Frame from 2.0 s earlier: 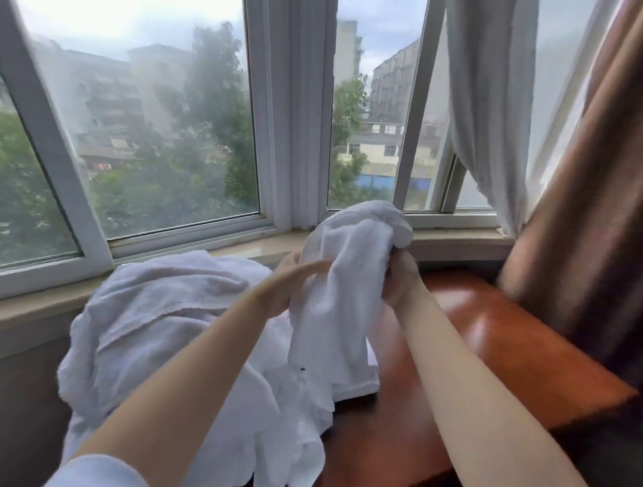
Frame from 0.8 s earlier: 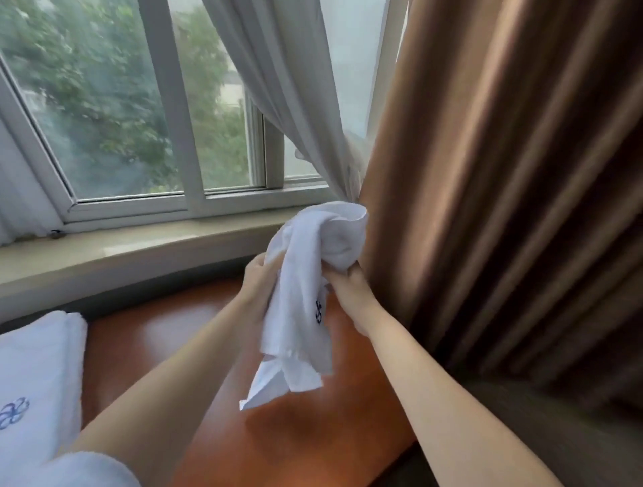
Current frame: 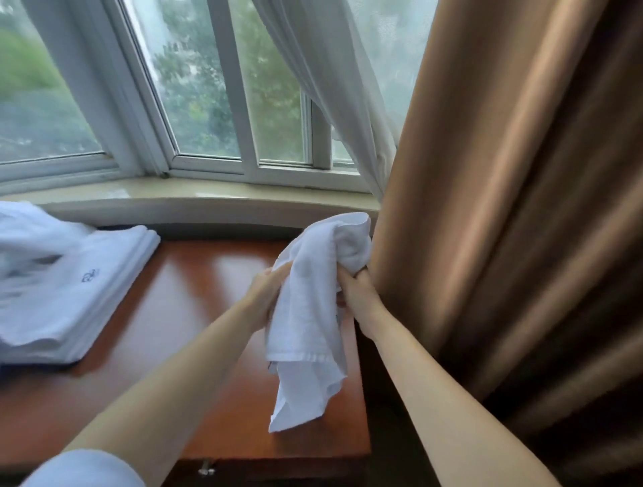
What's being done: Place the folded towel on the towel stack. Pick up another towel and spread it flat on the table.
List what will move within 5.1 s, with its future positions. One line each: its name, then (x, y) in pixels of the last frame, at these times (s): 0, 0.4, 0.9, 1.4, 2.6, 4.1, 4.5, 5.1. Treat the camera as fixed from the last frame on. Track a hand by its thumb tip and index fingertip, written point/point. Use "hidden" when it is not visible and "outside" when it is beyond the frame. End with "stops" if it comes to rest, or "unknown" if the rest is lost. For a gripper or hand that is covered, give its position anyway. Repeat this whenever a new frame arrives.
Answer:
white towel with blue flower logo: (311, 311) (273, 319) (208, 218) (236, 288) (278, 327) (289, 329) (278, 328) (298, 337)
left hand: (306, 263)/(307, 274) (258, 270)/(259, 282) (160, 211)/(164, 217) (271, 355)/(253, 367) (319, 392)/(296, 393) (282, 371)/(282, 379) (215, 356)/(209, 363) (263, 390)/(246, 394)
right hand: (328, 257)/(328, 266) (267, 254)/(268, 269) (227, 204)/(224, 219) (288, 310)/(291, 322) (318, 317)/(317, 315) (320, 294)/(317, 289) (315, 280)/(316, 277) (325, 270)/(324, 277)

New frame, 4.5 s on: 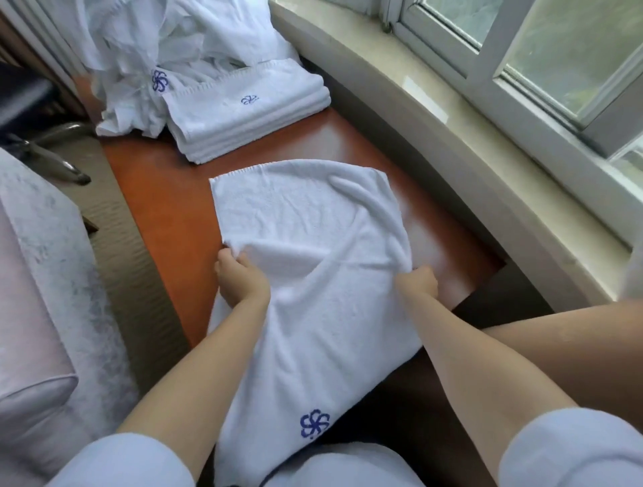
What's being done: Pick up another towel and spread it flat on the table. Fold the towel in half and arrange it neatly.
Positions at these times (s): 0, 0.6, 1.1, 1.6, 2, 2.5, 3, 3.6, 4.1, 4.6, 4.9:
white towel with blue flower logo: (313, 286) (301, 321) (260, 421) (269, 302) (284, 234) (287, 239) (287, 239) (283, 236) (290, 241) (287, 240) (289, 223)
left hand: (236, 256)/(233, 256) (229, 326)/(219, 313) outside (58, 201)/(51, 193) (219, 200)/(218, 173) (258, 227)/(246, 211) (214, 298)/(202, 280) (172, 248)/(178, 251) (191, 304)/(199, 311) (187, 256)/(193, 254) (185, 281)/(188, 281)
right hand: (405, 279)/(414, 276) (409, 290)/(404, 293) (558, 256)/(593, 229) (424, 168)/(440, 144) (326, 182)/(340, 163) (314, 215)/(325, 197) (363, 275)/(381, 265) (393, 223)/(388, 225) (403, 261)/(411, 265) (390, 226)/(386, 225) (407, 231)/(402, 236)

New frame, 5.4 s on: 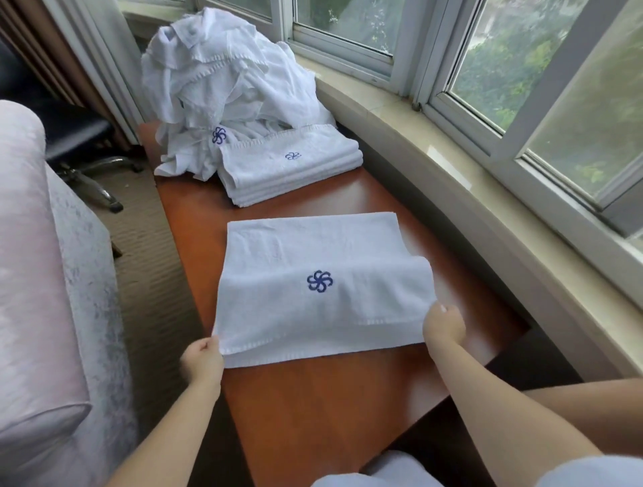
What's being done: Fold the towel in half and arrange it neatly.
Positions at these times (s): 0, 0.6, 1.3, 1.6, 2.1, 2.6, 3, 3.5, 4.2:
white towel with blue flower logo: (321, 286) (318, 285) (319, 286) (319, 285) (319, 273) (317, 218) (319, 277) (322, 263) (312, 280)
left hand: (211, 338)/(213, 340) (224, 349)/(225, 360) (232, 344)/(228, 346) (226, 344)/(223, 350) (229, 270)/(222, 273) (109, 117)/(112, 138) (170, 183)/(166, 188) (150, 213)/(137, 215) (169, 204)/(162, 206)
right hand: (443, 306)/(439, 312) (419, 322)/(417, 330) (403, 304)/(422, 329) (424, 321)/(423, 333) (423, 263)/(418, 265) (535, 106)/(533, 126) (469, 167)/(475, 176) (504, 184)/(506, 197) (434, 185)/(446, 181)

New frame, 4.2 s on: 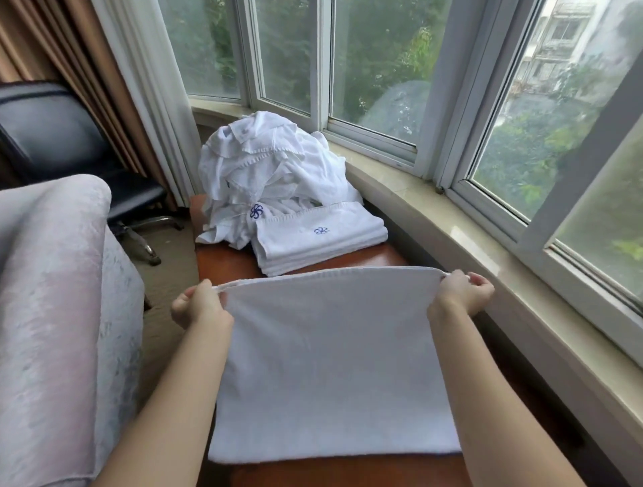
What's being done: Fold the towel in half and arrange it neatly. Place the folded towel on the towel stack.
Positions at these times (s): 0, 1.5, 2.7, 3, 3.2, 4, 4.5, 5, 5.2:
white towel with blue flower logo: (334, 363) (325, 359) (186, 426) (173, 402) (203, 366) (250, 226) (271, 206) (250, 189) (247, 188)
left hand: (207, 283)/(200, 287) (231, 390)/(224, 397) (115, 366)/(135, 351) (117, 319)/(132, 309) (160, 287)/(165, 283) (248, 160)/(252, 167) (291, 142)/(288, 149) (291, 148)/(287, 151) (288, 154)/(283, 150)
right hand: (459, 276)/(471, 273) (426, 380)/(431, 384) (255, 351)/(264, 344) (235, 330)/(245, 322) (254, 294)/(260, 290) (286, 185)/(296, 189) (307, 177)/(316, 179) (268, 172)/(268, 171) (270, 169)/(269, 170)

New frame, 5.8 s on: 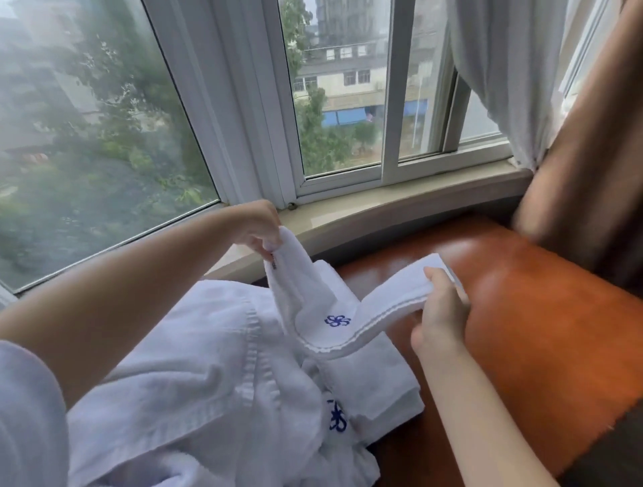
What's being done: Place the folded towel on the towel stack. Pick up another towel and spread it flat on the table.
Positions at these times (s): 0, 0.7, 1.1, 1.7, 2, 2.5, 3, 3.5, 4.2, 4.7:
white towel with blue flower logo: (344, 319) (340, 328) (352, 336) stops
white towel with red flower logo: hidden hidden hidden hidden hidden (81, 409) (27, 412) outside (227, 294) (490, 263)
left hand: (268, 249)/(277, 242) (280, 264)/(283, 257) (324, 300)/(327, 288) (261, 285)/(278, 278) (151, 311)/(190, 301) (58, 383)/(77, 377) outside outside (159, 348)/(133, 335) (441, 245)/(441, 212)
right hand: (421, 271)/(422, 274) (348, 394)/(369, 393) (366, 399)/(393, 380) (317, 350)/(322, 342) (207, 349)/(215, 356) (104, 364)/(94, 392) (89, 407)/(132, 370) (7, 383)/(101, 338) (185, 273)/(249, 255) (502, 227)/(512, 251)

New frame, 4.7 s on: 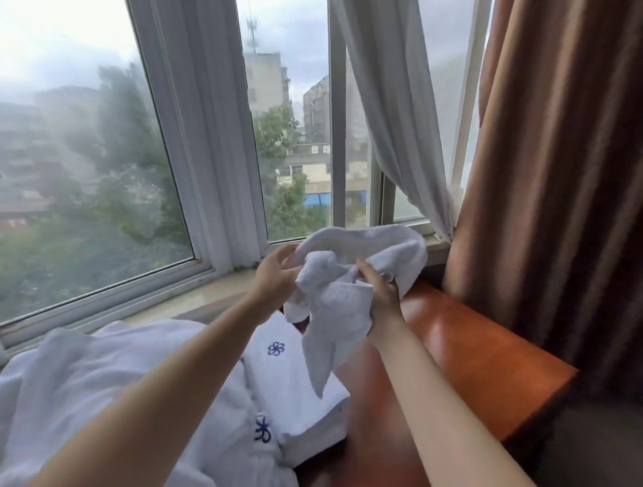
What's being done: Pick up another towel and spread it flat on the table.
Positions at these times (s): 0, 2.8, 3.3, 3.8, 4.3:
white towel with red flower logo: (347, 281) (457, 261) (396, 318) (411, 321) (433, 297)
left hand: (317, 270)/(315, 250) (426, 272)/(406, 265) (419, 341)/(414, 357) (440, 345)/(440, 349) (469, 333)/(460, 328)
right hand: (354, 261)/(357, 274) (463, 235)/(467, 236) (442, 320)/(434, 323) (440, 315)/(431, 319) (446, 273)/(435, 280)

